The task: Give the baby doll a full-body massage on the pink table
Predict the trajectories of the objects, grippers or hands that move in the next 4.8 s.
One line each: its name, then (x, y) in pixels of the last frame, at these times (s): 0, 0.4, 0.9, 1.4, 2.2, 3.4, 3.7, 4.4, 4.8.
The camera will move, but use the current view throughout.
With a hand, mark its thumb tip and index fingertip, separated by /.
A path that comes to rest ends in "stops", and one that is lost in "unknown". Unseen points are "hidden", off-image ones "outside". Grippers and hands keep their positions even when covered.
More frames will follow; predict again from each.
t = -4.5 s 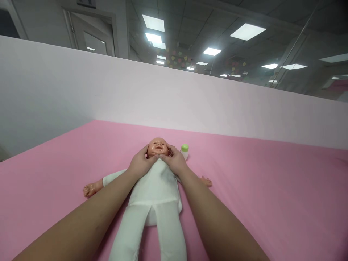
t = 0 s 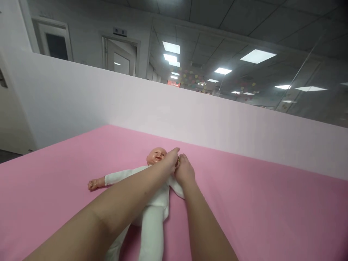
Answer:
left hand: (181, 148)/(181, 153) (147, 155)/(154, 156) (135, 156)/(149, 161) (138, 160)/(153, 164) (136, 158)/(151, 161) (148, 179)/(152, 170) (150, 178)/(152, 171) (151, 177)/(152, 172) (148, 182)/(153, 170)
right hand: (178, 166)/(181, 155) (177, 162)/(179, 153) (114, 219)/(130, 177) (111, 214)/(133, 174) (107, 220)/(130, 174) (113, 214)/(134, 178) (113, 214)/(132, 183) stops

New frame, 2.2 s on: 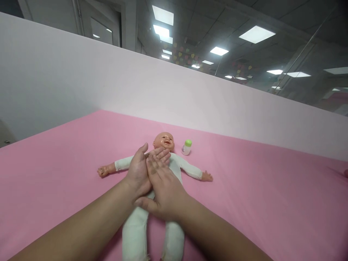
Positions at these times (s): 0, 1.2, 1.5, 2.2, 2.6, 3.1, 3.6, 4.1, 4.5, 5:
left hand: (149, 143)/(163, 146) (166, 163)/(169, 154) (169, 161)/(170, 155) (170, 161)/(170, 156) (168, 166)/(170, 154) (164, 167)/(171, 154) (160, 169)/(173, 152) (160, 170)/(171, 153) (162, 167)/(170, 154) (149, 146)/(162, 143)
right hand: (133, 203)/(146, 159) (137, 197)/(150, 163) (138, 197)/(149, 167) (137, 197)/(150, 166) (138, 197)/(149, 168) (139, 196)/(152, 161) (142, 194)/(152, 158) (143, 194)/(150, 160) (144, 193)/(150, 164) (138, 209)/(144, 167)

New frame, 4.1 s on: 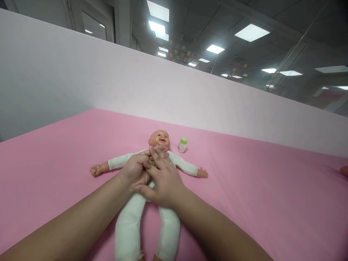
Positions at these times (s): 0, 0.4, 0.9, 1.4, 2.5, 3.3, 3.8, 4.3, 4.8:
left hand: (151, 165)/(163, 149) (154, 163)/(162, 150) (140, 142)/(154, 139) (136, 139)/(151, 138) (156, 154)/(158, 152) (151, 164)/(152, 153) (150, 180)/(163, 179) (158, 200)/(175, 189) (157, 167)/(159, 154)
right hand: (134, 190)/(142, 157) (135, 189)/(142, 161) (127, 204)/(135, 163) (129, 198)/(141, 158) (162, 170)/(158, 161) (161, 178)/(159, 160) (170, 169)/(170, 155) (170, 178)/(170, 159) (169, 177)/(171, 160)

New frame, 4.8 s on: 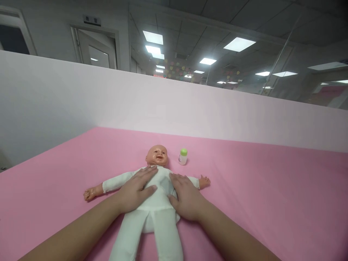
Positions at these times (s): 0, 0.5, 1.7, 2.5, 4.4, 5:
left hand: (156, 186)/(158, 170) (148, 177)/(149, 167) (151, 214)/(164, 207) (151, 178)/(149, 167) (163, 227)/(175, 213) (159, 184)/(159, 168)
right hand: (169, 197)/(171, 176) (141, 253)/(126, 240) (166, 179)/(167, 170) (162, 188)/(161, 172) (168, 181)/(166, 170) (166, 182)/(163, 170)

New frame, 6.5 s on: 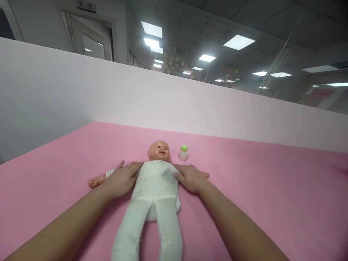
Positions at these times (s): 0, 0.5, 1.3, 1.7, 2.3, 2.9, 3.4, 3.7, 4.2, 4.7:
left hand: (137, 173)/(145, 163) (126, 167)/(119, 166) (112, 155)/(112, 154) (113, 157)/(111, 158) (110, 156)/(110, 158) (114, 158)/(113, 154) (113, 157)/(113, 155) (114, 160)/(112, 153) (113, 155)/(112, 155) (113, 161)/(115, 155)
right hand: (175, 174)/(172, 169) (199, 179)/(203, 176) (200, 158)/(198, 160) (199, 163)/(198, 162) (196, 162)/(197, 166) (198, 170)/(198, 167) (199, 163)/(199, 166) (199, 168)/(198, 166) (199, 166)/(201, 169) (200, 168)/(199, 164)

